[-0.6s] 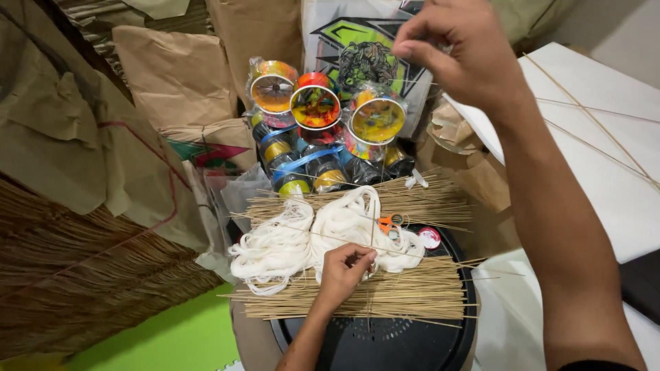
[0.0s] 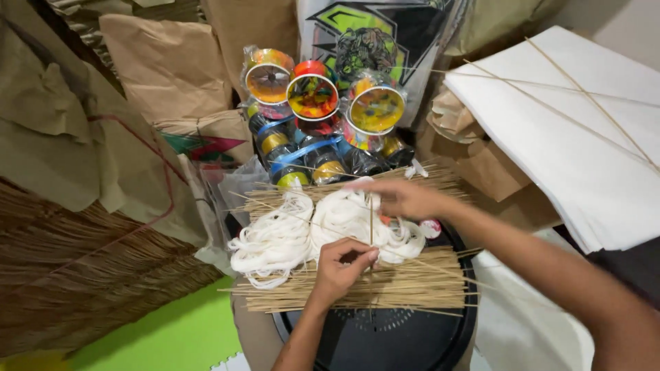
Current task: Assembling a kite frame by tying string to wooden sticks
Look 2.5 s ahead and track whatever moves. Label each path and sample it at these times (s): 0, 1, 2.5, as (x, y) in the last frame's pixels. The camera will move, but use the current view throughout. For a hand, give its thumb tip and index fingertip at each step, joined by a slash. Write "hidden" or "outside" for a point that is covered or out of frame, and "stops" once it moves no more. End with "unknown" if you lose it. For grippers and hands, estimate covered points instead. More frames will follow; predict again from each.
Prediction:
thin white tying thread: (372, 232) (372, 247) (372, 247)
right hand: (378, 209)/(348, 188) (374, 240)/(368, 239) (372, 240)/(368, 239)

